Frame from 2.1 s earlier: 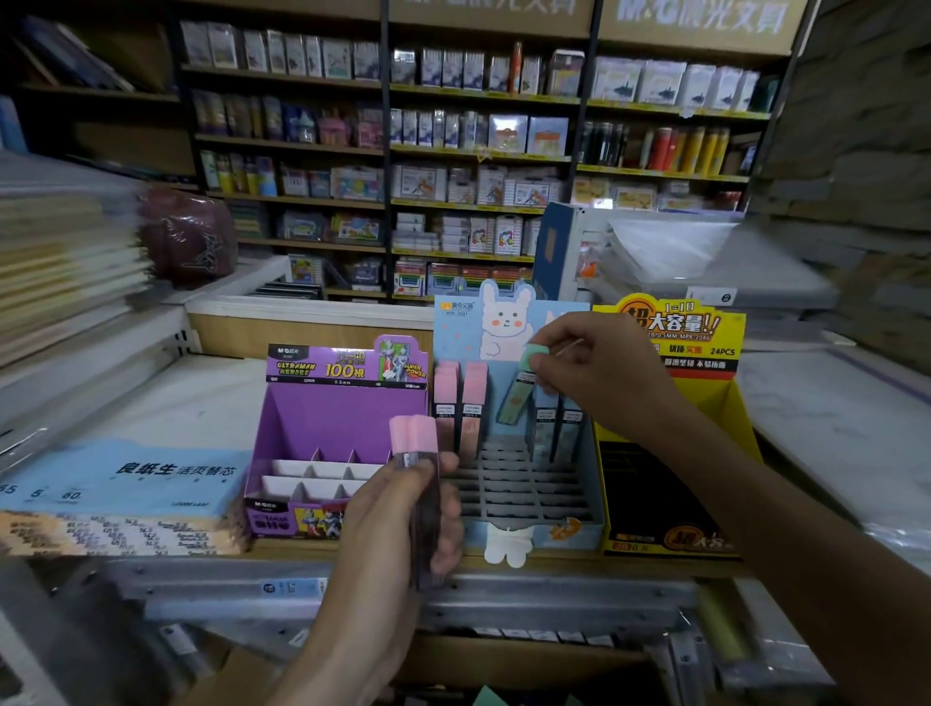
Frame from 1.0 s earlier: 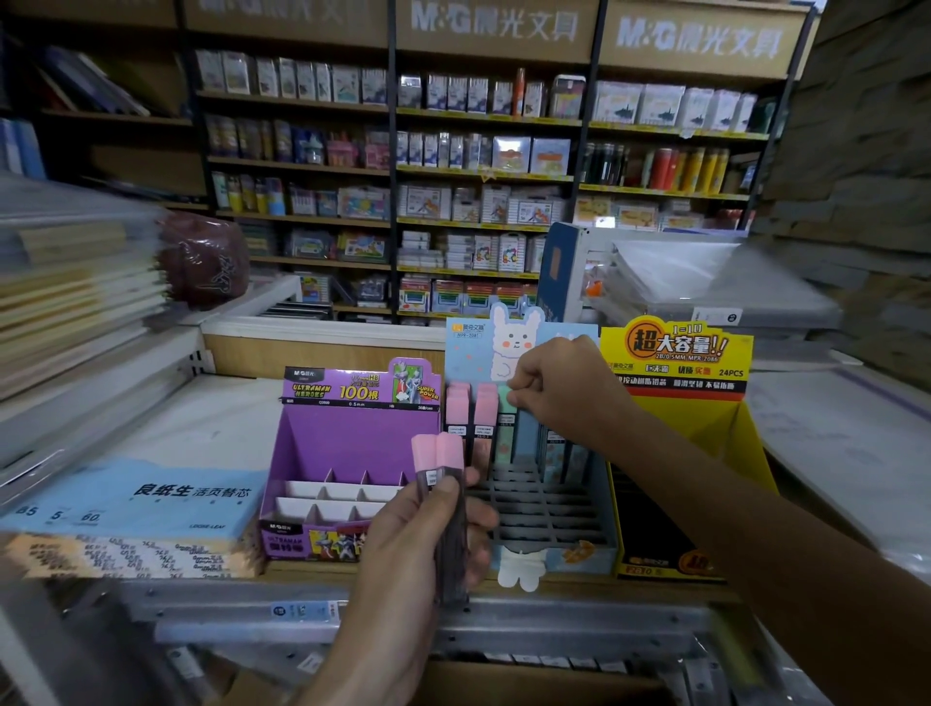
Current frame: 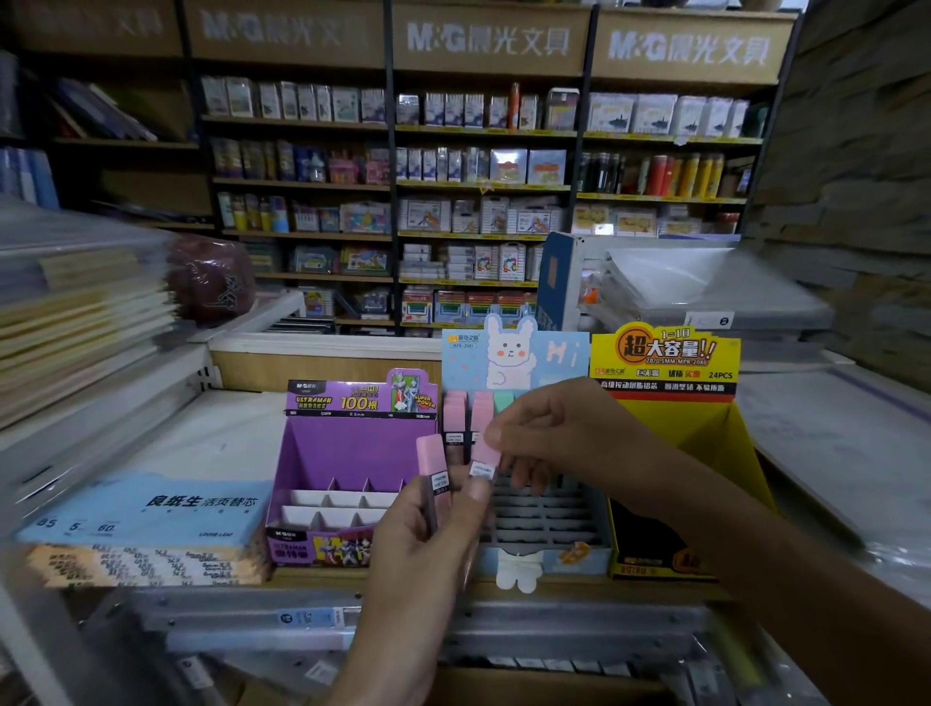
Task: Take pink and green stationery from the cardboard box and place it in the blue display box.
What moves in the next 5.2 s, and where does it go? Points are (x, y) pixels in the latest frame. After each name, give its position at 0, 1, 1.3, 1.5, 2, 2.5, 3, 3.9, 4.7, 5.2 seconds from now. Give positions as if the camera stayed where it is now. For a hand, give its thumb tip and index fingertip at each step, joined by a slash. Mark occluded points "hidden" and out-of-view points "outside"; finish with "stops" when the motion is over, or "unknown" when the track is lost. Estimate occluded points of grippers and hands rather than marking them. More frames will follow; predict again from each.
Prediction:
pink-capped pencil lead case: (479, 502) (482, 442) (456, 449) (453, 449) (456, 458) stops
pink-capped pencil lead case: (438, 495) (381, 476) (377, 484) (374, 487) (412, 433) (469, 414) (477, 432) (479, 446) stops
left hand: (481, 487)/(485, 468) (389, 465)/(404, 479) (382, 463)/(391, 460) (367, 453)/(386, 461) (410, 400)/(427, 389) (474, 397)/(477, 389) (479, 414)/(492, 384) (483, 418)/(494, 406) (485, 428)/(488, 410) (516, 595)/(522, 595)
right hand: (489, 435)/(492, 451) (490, 403)/(497, 399) (462, 411)/(465, 410) (459, 418)/(466, 423) (503, 422)/(493, 412) (660, 521)/(652, 515) (664, 527)/(662, 533) (665, 528)/(661, 533) (669, 523)/(661, 524) (611, 607)/(610, 621)

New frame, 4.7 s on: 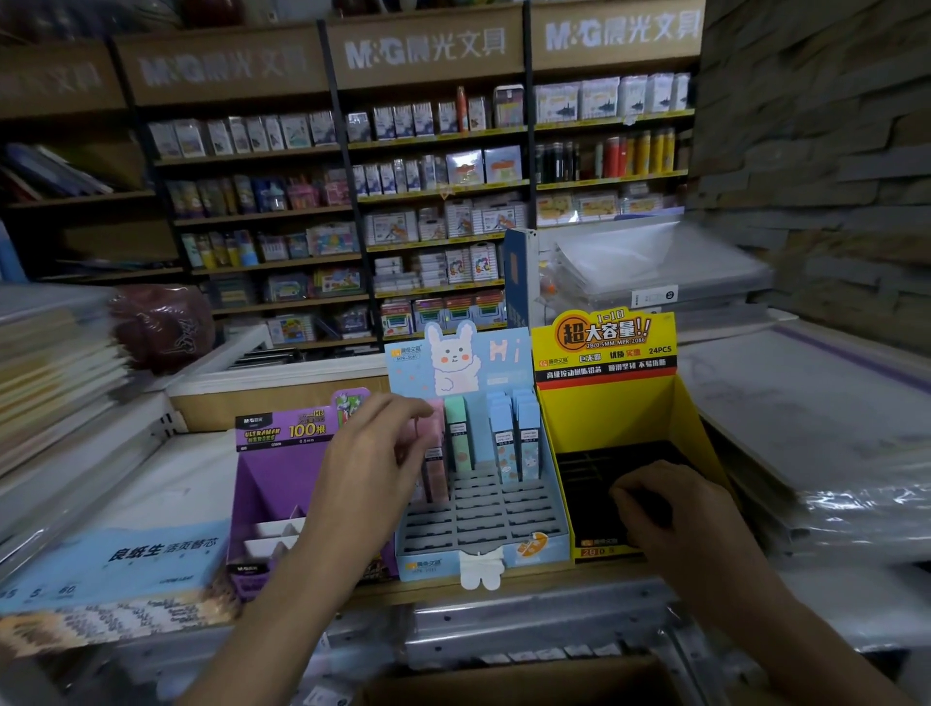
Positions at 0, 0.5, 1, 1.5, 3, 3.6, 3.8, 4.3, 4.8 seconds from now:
left hand: (430, 436)/(430, 418) (472, 595)/(475, 594) outside outside outside outside outside outside outside
right hand: (618, 501)/(609, 503) (562, 592)/(561, 606) outside outside outside outside outside outside outside

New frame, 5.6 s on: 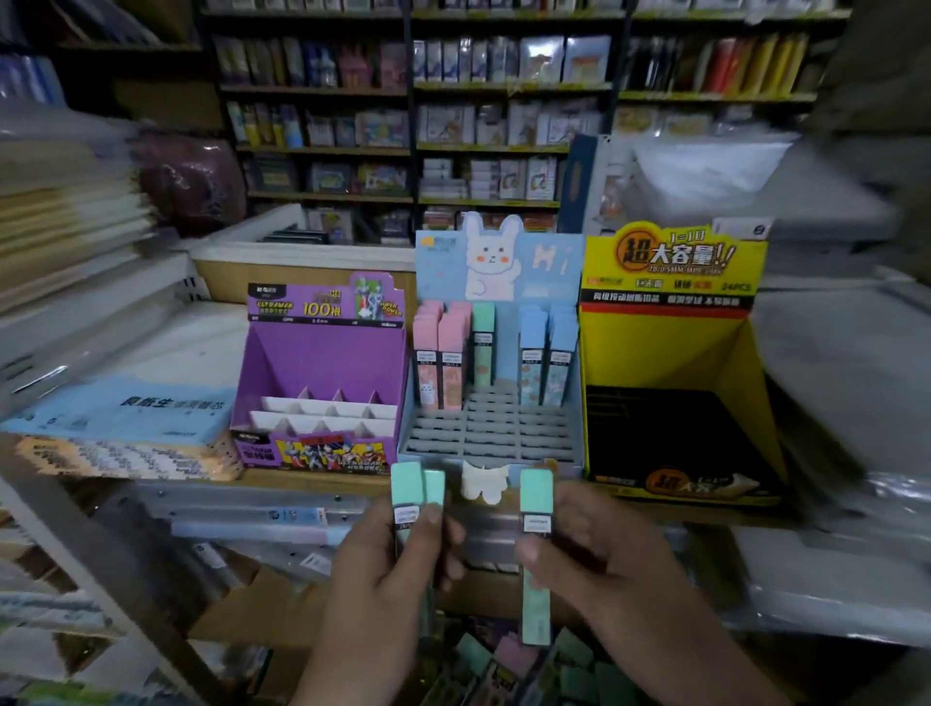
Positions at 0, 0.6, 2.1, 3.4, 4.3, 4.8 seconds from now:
green-capped pencil lead case: (537, 556) (513, 344) (501, 344) (502, 359) stops
green-capped pencil lead case: (433, 536) (405, 411) (414, 380) (482, 347) (474, 333) (474, 349)
green-capped pencil lead case: (412, 542) (388, 422) (399, 395) (388, 370) (380, 362) (386, 363)
left hand: (432, 509)/(449, 517) (407, 396)/(424, 394) (417, 366)/(432, 375) (404, 344)/(420, 332) (382, 326)/(399, 333) (384, 325)/(412, 322)
right hand: (517, 536)/(504, 494) (512, 308)/(517, 301) (510, 305)/(498, 300) (502, 296)/(503, 287) (482, 305)/(478, 295) (474, 312)/(475, 310)

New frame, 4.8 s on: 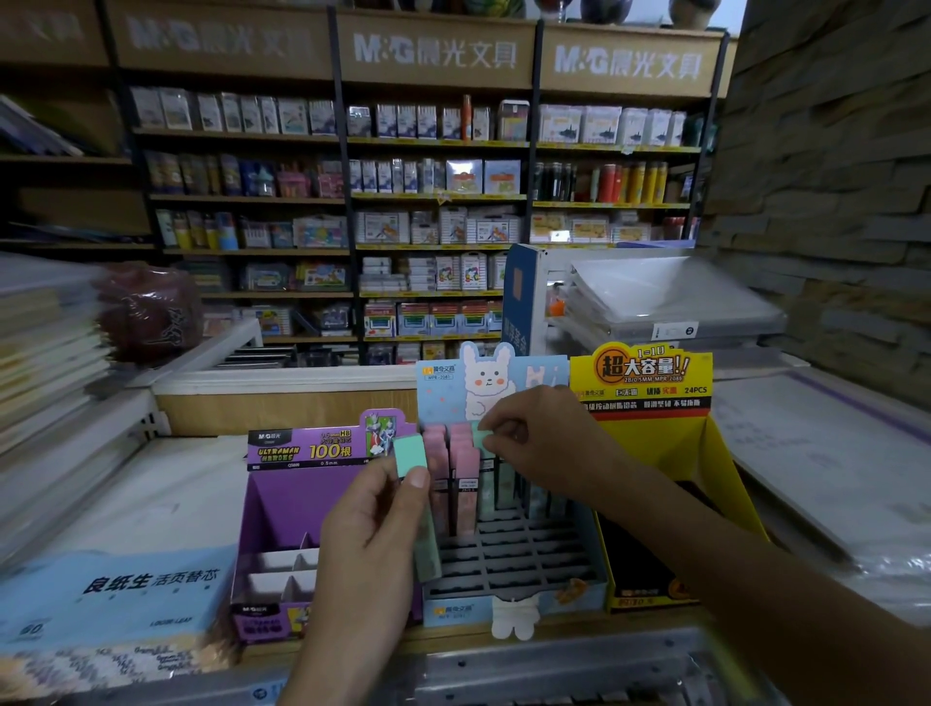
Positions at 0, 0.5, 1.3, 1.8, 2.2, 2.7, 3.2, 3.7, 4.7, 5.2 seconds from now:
green-capped pencil lead case: (417, 507) (434, 492) (505, 443) (513, 458) (516, 464) (512, 468) stops
left hand: (421, 473)/(441, 461) (440, 464)/(445, 450) (513, 420)/(521, 397) (517, 427)/(521, 414) (521, 431)/(531, 415) (509, 436)/(519, 426) (517, 497)/(533, 485) outside outside outside
right hand: (482, 434)/(481, 431) (485, 437)/(480, 409) (665, 543)/(663, 555) (663, 546)/(662, 554) (664, 544)/(664, 556) (663, 545)/(664, 558) (675, 539)/(667, 541) outside outside outside

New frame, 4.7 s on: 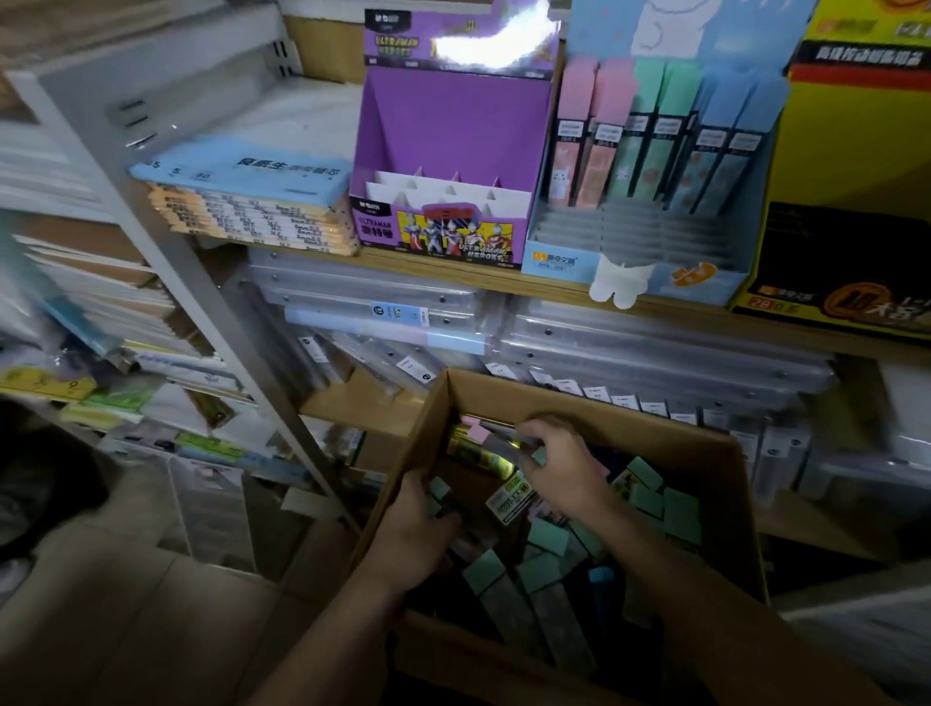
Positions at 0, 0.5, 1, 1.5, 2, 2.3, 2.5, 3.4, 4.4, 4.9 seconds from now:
pink-capped pencil lead case: (498, 444) (486, 442) (487, 454) (483, 466) (474, 489) (468, 504) (467, 504) (511, 465) (767, 300) (667, 151)
pink-capped pencil lead case: hidden hidden (467, 492) (466, 490) (463, 494) (469, 489) (473, 485) (492, 468) (569, 328) (501, 272)
green-capped pencil lead case: (441, 498) (441, 494) (440, 491) (440, 489) (443, 491) (447, 493) (452, 488) (476, 462) (546, 309) (478, 251)
left hand: (456, 515)/(445, 474) (454, 510)/(458, 486) (461, 508)/(454, 482) (458, 506)/(456, 477) (463, 512)/(470, 489) (459, 506)/(483, 497) (459, 502)/(483, 495) (497, 448)/(501, 450) (598, 301)/(602, 294) (520, 242)/(537, 241)
right hand: (520, 454)/(514, 429) (493, 464)/(486, 434) (505, 472)/(495, 452) (486, 473)/(482, 470) (458, 487)/(474, 502) (473, 512)/(476, 512) (478, 517)/(474, 508) (497, 480)/(481, 448) (797, 220)/(701, 306) (692, 117)/(679, 131)

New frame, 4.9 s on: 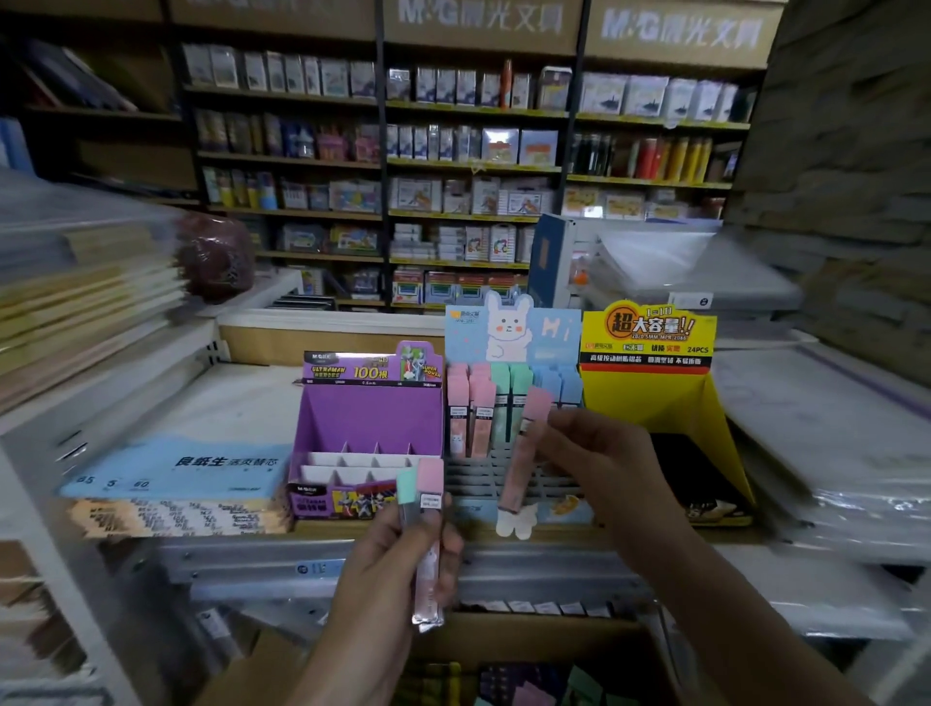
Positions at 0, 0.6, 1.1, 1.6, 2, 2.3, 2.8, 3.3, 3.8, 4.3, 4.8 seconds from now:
pink-capped pencil lead case: (524, 450) (473, 412) (450, 421) (457, 416) (457, 416) (457, 416) (457, 416) (457, 416) (457, 416) (457, 416) hidden
pink-capped pencil lead case: (429, 542) (380, 505) (375, 504) (386, 503) (427, 504) (482, 464) (501, 417) (482, 428) (484, 427) (494, 425) hidden
green-capped pencil lead case: (409, 527) (371, 497) (371, 497) (380, 499) (416, 505) (421, 532) (409, 552) (401, 556) (414, 544) (465, 463) (517, 395)
left hand: (440, 518)/(451, 509) (401, 487)/(418, 486) (399, 486)/(419, 484) (406, 482)/(423, 489) (439, 478)/(464, 485) (421, 485)/(457, 492) (408, 504)/(440, 505) (397, 503)/(427, 502) (413, 492)/(443, 491) (469, 430)/(482, 441) (517, 369)/(528, 350)
right hand: (532, 430)/(527, 437) (485, 409)/(481, 402) (463, 420)/(461, 419) (476, 423)/(473, 425) (445, 462)/(449, 486) (498, 432)/(499, 448) (516, 398)/(519, 401) (490, 411)/(496, 415) (493, 420)/(498, 431) (629, 447)/(625, 450) (657, 471)/(667, 499)

